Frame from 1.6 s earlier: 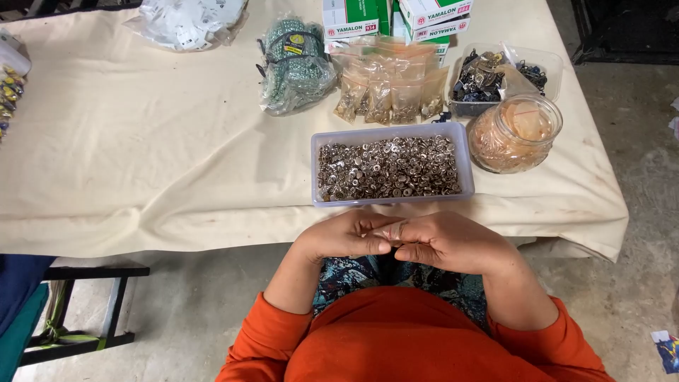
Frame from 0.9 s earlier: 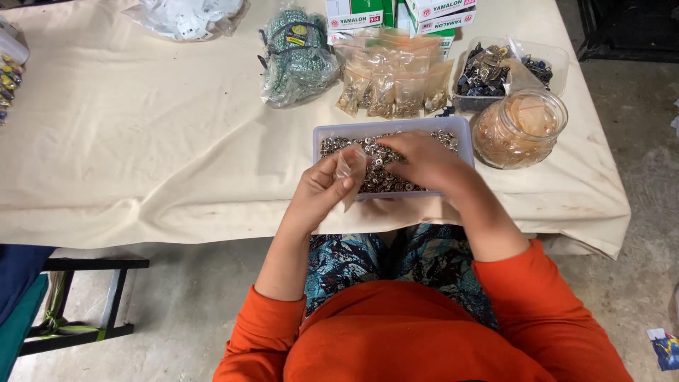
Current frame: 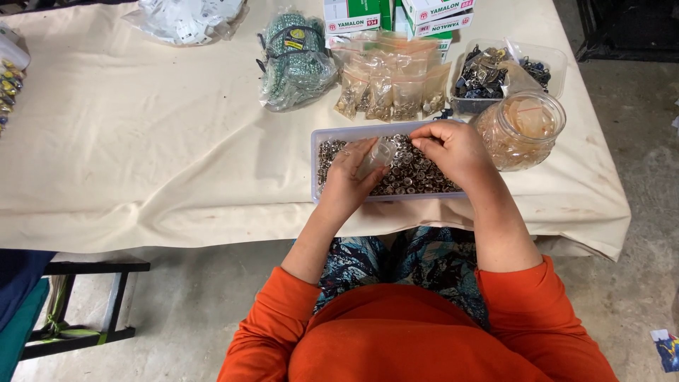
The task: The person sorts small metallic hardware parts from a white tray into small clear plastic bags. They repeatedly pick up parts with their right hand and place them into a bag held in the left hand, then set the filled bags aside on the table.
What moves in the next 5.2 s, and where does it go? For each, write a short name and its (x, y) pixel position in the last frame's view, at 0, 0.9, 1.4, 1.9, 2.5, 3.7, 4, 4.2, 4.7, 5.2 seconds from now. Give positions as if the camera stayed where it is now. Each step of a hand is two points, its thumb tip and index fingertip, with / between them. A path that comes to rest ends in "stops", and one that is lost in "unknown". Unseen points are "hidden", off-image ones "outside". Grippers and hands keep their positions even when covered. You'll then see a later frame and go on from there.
right hand: (417, 139)/(411, 135) (397, 141)/(387, 136) (390, 144)/(381, 140) (399, 183)/(397, 163) (413, 149)/(407, 144) (401, 142)/(392, 136) (399, 143)/(387, 141) (402, 140)/(391, 138) (394, 144)/(381, 146) (408, 161)/(404, 157)

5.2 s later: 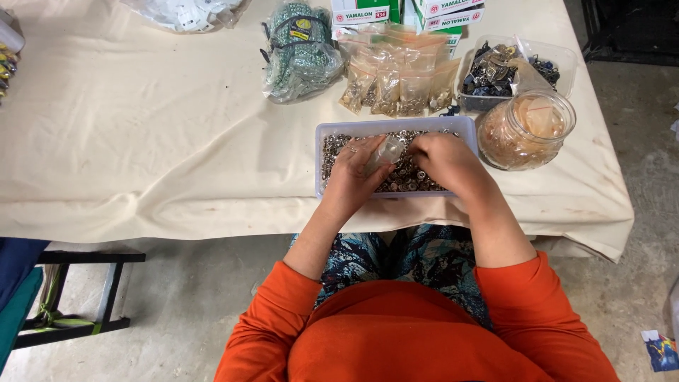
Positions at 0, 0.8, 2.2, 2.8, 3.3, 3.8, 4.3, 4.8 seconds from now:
right hand: (415, 158)/(411, 154) (409, 142)/(402, 139) (422, 149)/(421, 143) (399, 141)/(395, 135) (412, 151)/(404, 153) (433, 146)/(427, 139) (425, 136)/(419, 129) (402, 139)/(398, 132)

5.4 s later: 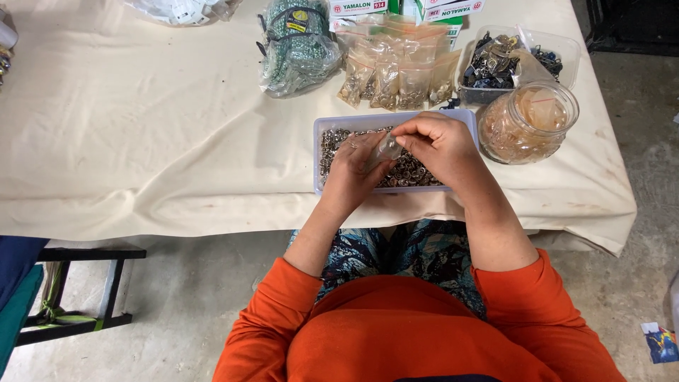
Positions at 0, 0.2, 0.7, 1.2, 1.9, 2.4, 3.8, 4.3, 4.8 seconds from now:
right hand: (397, 138)/(393, 133) (407, 125)/(401, 121) (416, 141)/(412, 141) (438, 168)/(429, 150) (427, 140)/(421, 130) (413, 137)/(403, 130) (430, 147)/(428, 139) (429, 138)/(422, 138) (424, 131)/(419, 128)

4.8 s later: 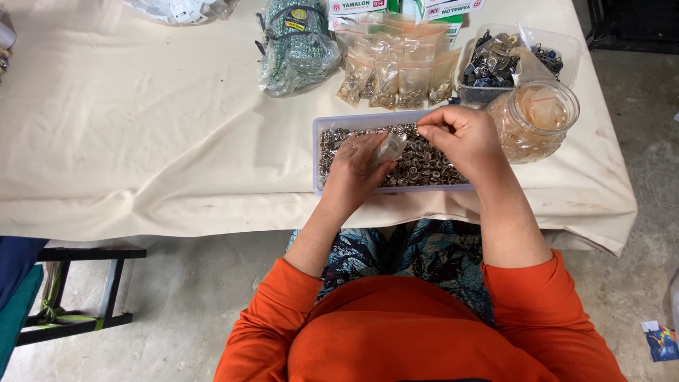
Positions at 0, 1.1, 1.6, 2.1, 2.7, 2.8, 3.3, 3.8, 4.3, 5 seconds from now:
right hand: (424, 130)/(418, 127) (428, 151)/(424, 145) (418, 141)/(408, 131) (421, 136)/(417, 131) (409, 134)/(405, 126) (411, 138)/(405, 132) (408, 138)/(400, 128) (406, 138)/(399, 133) (403, 142)/(394, 138) (415, 169)/(410, 154)

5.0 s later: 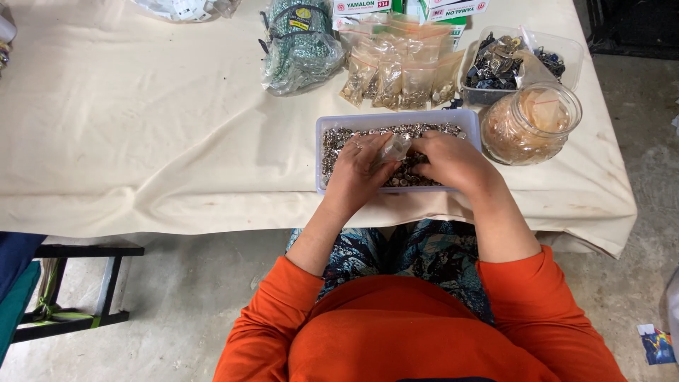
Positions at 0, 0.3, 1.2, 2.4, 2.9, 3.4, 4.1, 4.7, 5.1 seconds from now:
right hand: (418, 170)/(413, 155) (427, 138)/(421, 133) (412, 136)/(405, 127) (430, 145)/(424, 142) (418, 136)/(412, 134) (420, 148)/(416, 145) (413, 135)/(406, 132) (427, 142)/(416, 130) (425, 150)/(422, 147)

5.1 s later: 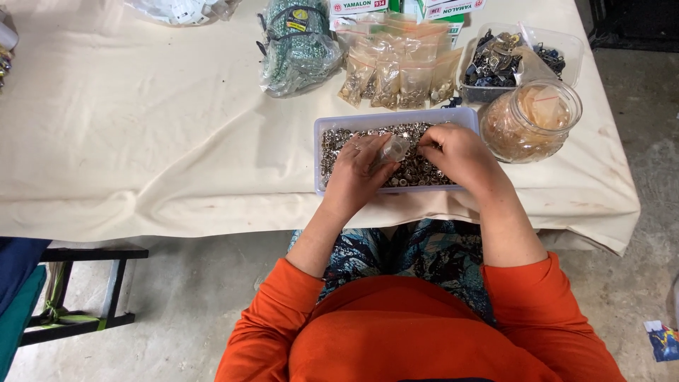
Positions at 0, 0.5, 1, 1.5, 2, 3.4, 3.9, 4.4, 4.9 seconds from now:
right hand: (423, 149)/(420, 146) (419, 136)/(417, 134) (406, 141)/(407, 138) (407, 138)/(406, 133) (421, 147)/(419, 148) (422, 149)/(418, 145) (419, 142)/(411, 137) (420, 135)/(416, 133) (412, 153)/(398, 151)

